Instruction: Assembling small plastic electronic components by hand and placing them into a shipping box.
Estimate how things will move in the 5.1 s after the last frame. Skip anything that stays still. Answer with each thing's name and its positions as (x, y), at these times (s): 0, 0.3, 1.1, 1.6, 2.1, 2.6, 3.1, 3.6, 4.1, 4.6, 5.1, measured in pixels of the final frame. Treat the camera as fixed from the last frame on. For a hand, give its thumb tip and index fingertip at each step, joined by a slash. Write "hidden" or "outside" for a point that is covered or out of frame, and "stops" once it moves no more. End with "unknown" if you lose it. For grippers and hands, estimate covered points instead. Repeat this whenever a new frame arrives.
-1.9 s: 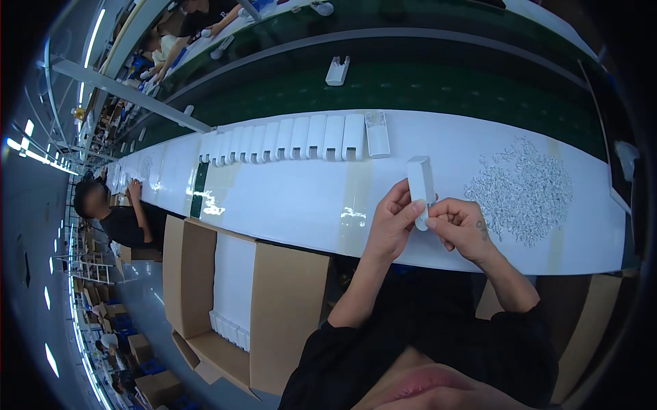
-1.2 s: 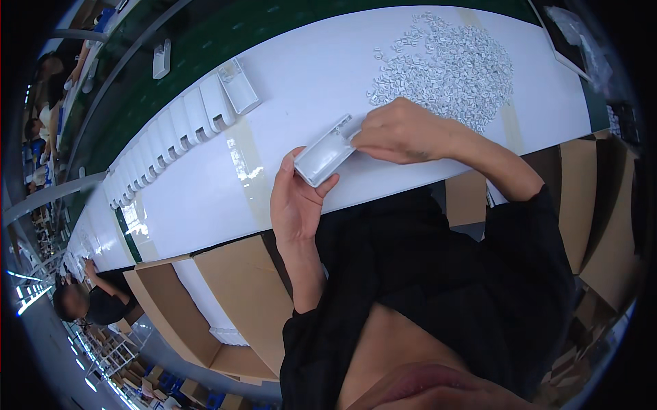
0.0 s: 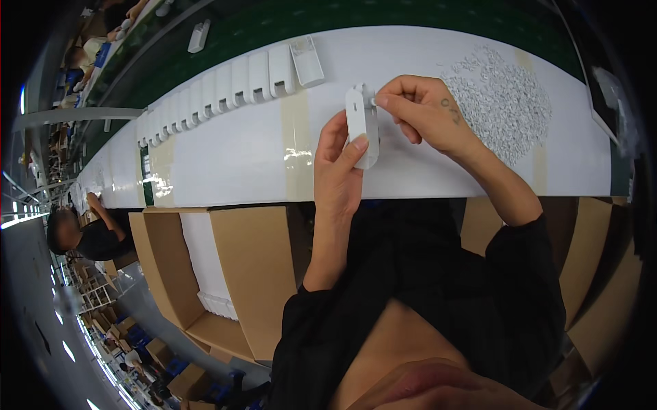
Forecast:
white plastic housing: (361, 125) (376, 134) (509, 17) (194, 61) stops
white plastic housing: (306, 61) (306, 61) (306, 61) (339, 54) (401, 72) (454, 81) (558, 78) (510, 84) (494, 107) (543, 59) (582, 63)
left hand: (359, 142)/(349, 114) (381, 155)/(369, 121) (339, 84)/(319, 69) (352, 82)/(349, 81) (419, 110)/(414, 101) (418, 144)/(417, 124) (370, 173)/(373, 162) (463, 107)/(478, 81) (446, 104)/(456, 98) (367, 134)/(362, 118) (342, 167)/(335, 159)
right hand: (388, 101)/(386, 108) (389, 120)/(381, 127) outside/(507, 4) (425, 28)/(433, 41) (416, 87)/(420, 103) (468, 92)/(468, 105) (564, 93)/(560, 100) (533, 93)/(534, 91) (510, 110)/(514, 112) (554, 79)/(555, 83) (587, 73)/(585, 74)

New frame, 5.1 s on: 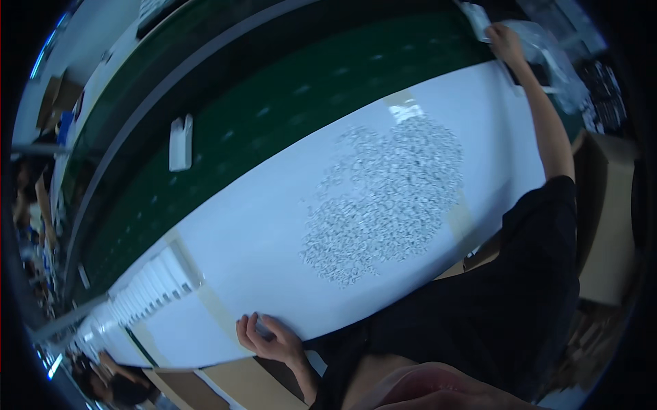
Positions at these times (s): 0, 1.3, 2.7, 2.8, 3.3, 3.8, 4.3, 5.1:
white plastic housing: (476, 20) (260, 163) stops
bunch of white plastic housings: hidden outside (260, 405) (249, 400) (239, 409) outside (173, 334) hidden
bunch of white plastic housings: hidden outside (279, 401) (269, 398) (263, 409) (206, 401) (231, 262) (204, 316)
left hand: (264, 320)/(256, 315) (233, 409)/outside outside (264, 405)/(241, 408) outside outside (187, 341)/(156, 332) (182, 381)/(168, 381)
right hand: (487, 30)/(485, 31) (259, 283)/(242, 272) (296, 403)/(290, 404) (285, 398)/(277, 398) outside/(268, 409) (221, 394)/(200, 398) (284, 249)/(250, 255) (260, 325)/(218, 328)

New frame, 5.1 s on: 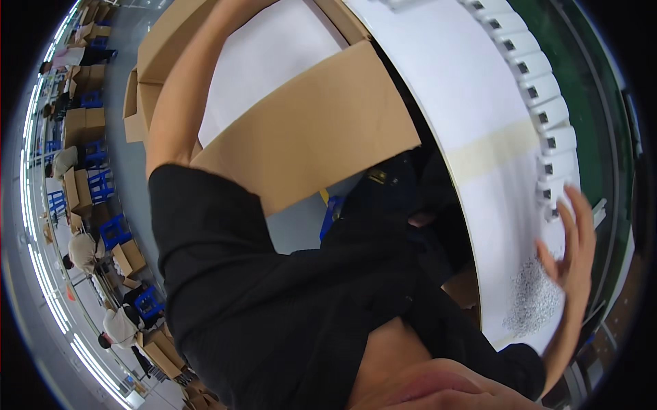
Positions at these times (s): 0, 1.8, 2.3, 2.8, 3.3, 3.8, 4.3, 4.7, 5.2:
white paper sheet: (269, 56) outside (426, 336) hidden hidden hidden hidden hidden hidden
bunch of white plastic housings: hidden hidden hidden hidden (317, 26) (312, 18) outside (465, 47) (463, 35)
bunch of white plastic housings: hidden hidden hidden hidden (335, 70) (341, 58) (441, 115) (501, 165) (515, 134)
left hand: outside (410, 406)/(408, 402) (437, 338)/(439, 340) (229, 27)/(224, 14) (316, 36)/(308, 15) (306, 33)/(301, 6) (367, 18)/outside (464, 77)/(452, 32) outside
right hand: (543, 242)/(559, 203) outside (395, 327)/(395, 322) (447, 306)/(443, 298) (332, 57)/(324, 42) (345, 87)/(342, 71) (446, 163)/(449, 117) (487, 212)/(491, 175) (487, 142)/(468, 97)

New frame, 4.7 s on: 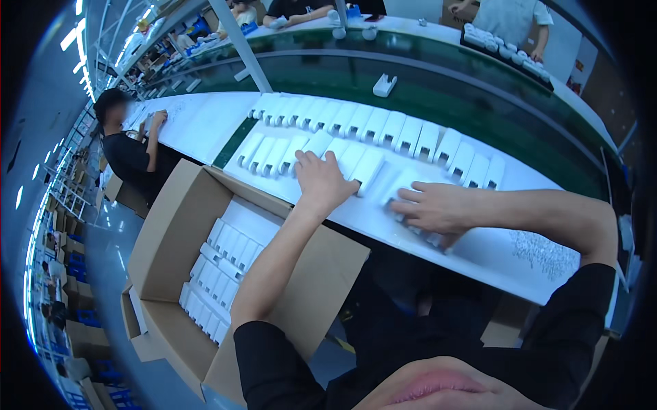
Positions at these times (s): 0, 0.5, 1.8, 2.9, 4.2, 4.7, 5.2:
bunch of white plastic housings: (341, 162) (332, 153) stops
bunch of white plastic housings: (419, 205) (403, 175) stops
bunch of white plastic housings: hidden hidden (221, 230) (489, 135) hidden hidden hidden
bunch of white plastic housings: hidden hidden (255, 249) (474, 230) stops
white plastic housing: hidden hidden hidden hidden (542, 197) (433, 201) (409, 216)
left hand: (354, 181)/(327, 160) (199, 201)/(197, 205) (219, 251)/(208, 224) (490, 157)/(472, 109) (544, 200)/(537, 182) (426, 179)/(431, 169) (392, 198)/(402, 180)
right hand: (440, 239)/(419, 217) (388, 202)/(355, 189) (258, 279)/(244, 257) (497, 267)/(496, 229) (563, 158)/(554, 156) (518, 200)/(515, 204) (514, 198)/(518, 201)

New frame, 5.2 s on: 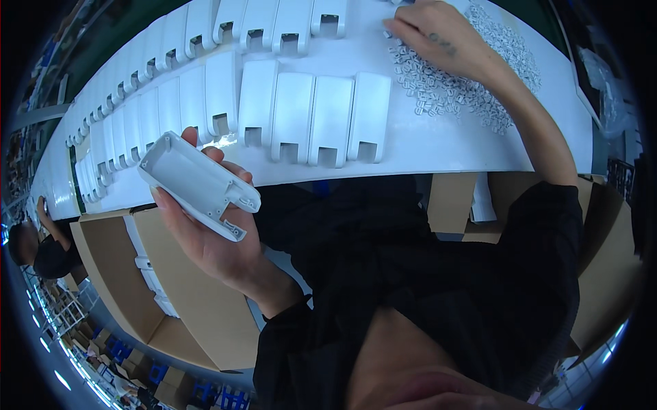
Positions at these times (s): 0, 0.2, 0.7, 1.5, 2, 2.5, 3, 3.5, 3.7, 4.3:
white plastic housing: (199, 184) (201, 186) (202, 170) (335, 65) (364, 84) (345, 84) (250, 117) (248, 113) (268, 96) (327, 80)
left hand: (152, 201)/(164, 141) (157, 200)/(164, 141) (154, 186)/(168, 124) (309, 25)/(325, 12) (365, 50)/(367, 44) (302, 84)/(331, 56) (204, 151)/(236, 100) (213, 135)/(234, 97) (244, 108)/(255, 79) (315, 91)/(302, 51)
right hand: (401, 28)/(410, 30) (396, 29)/(403, 28) (382, 27)/(393, 27) (366, 91)/(357, 96) (388, 125)/(375, 122) (386, 121)/(380, 109) (404, 54)/(413, 54) (406, 52)/(409, 52) (407, 50)/(410, 50) (361, 35)/(357, 43)

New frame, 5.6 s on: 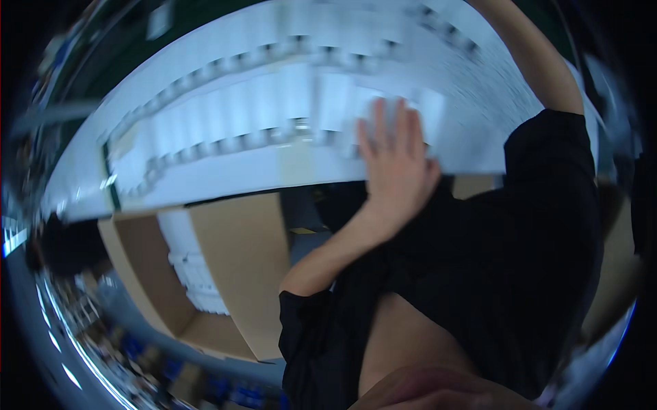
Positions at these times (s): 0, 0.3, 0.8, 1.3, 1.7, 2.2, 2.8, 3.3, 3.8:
white plastic housing: (428, 118) (455, 123) (399, 104) (432, 108) (408, 90) (435, 105) (440, 154) (369, 148) (411, 117)
left hand: (431, 162)/(415, 116) (437, 153)/(439, 118) (396, 145)/(391, 112) (441, 145)/(425, 106) (410, 120)/(407, 94) (426, 138)/(426, 106) (397, 169)/(428, 129) (339, 170)/(347, 127) (398, 138)/(381, 100)
right hand: outside (474, 82)/(472, 77) (441, 117)/(444, 118) (443, 116)/(438, 105) (427, 117)/(418, 119) (445, 141)/(436, 135) (452, 158)/(448, 158) (458, 76)/(462, 75) (436, 90)/(429, 89)

